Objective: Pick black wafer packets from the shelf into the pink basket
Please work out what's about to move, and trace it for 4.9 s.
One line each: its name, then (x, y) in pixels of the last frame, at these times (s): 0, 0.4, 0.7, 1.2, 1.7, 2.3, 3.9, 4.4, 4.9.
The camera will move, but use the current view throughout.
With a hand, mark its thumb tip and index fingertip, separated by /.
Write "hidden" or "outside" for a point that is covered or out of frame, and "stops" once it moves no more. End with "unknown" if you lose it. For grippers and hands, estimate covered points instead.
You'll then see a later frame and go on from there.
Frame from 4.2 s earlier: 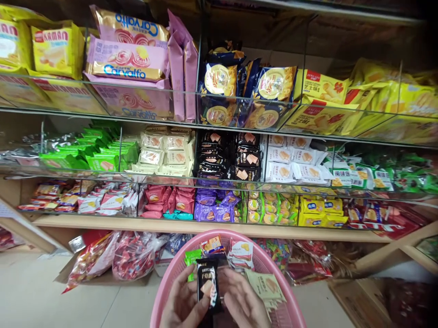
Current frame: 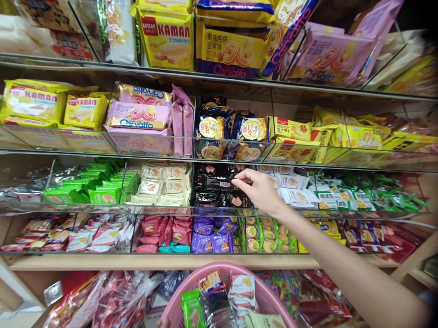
black wafer packet: (220, 183) (222, 244) (228, 312) (219, 306) (230, 312) outside outside outside hidden
right hand: (234, 180)/(235, 185) (245, 242)/(247, 249) outside/(244, 326) (234, 325)/(229, 303) (233, 311)/(228, 308) outside outside unknown

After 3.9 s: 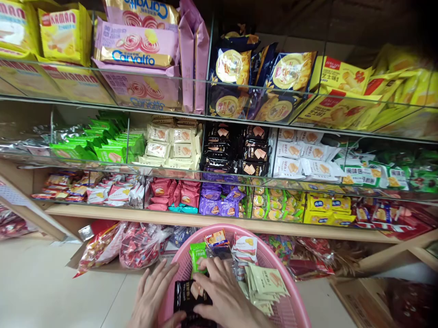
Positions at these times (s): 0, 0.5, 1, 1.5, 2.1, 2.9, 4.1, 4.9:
black wafer packet: (192, 299) (192, 281) hidden hidden hidden hidden hidden hidden

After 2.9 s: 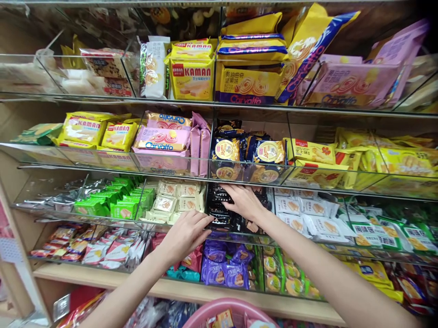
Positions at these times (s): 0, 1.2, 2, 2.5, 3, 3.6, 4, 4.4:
left hand: (210, 232)/(215, 221) (212, 211)/(216, 203) (216, 208)/(226, 188) (215, 207)/(223, 195) (219, 204)/(223, 195) (218, 204)/(226, 190) (222, 199)/(226, 191) (221, 197)/(228, 186)
right hand: (225, 201)/(219, 185) (223, 205)/(217, 190) (225, 205)/(223, 182) (240, 212)/(240, 196) (228, 231)/(219, 221) (230, 227)/(221, 219) stops

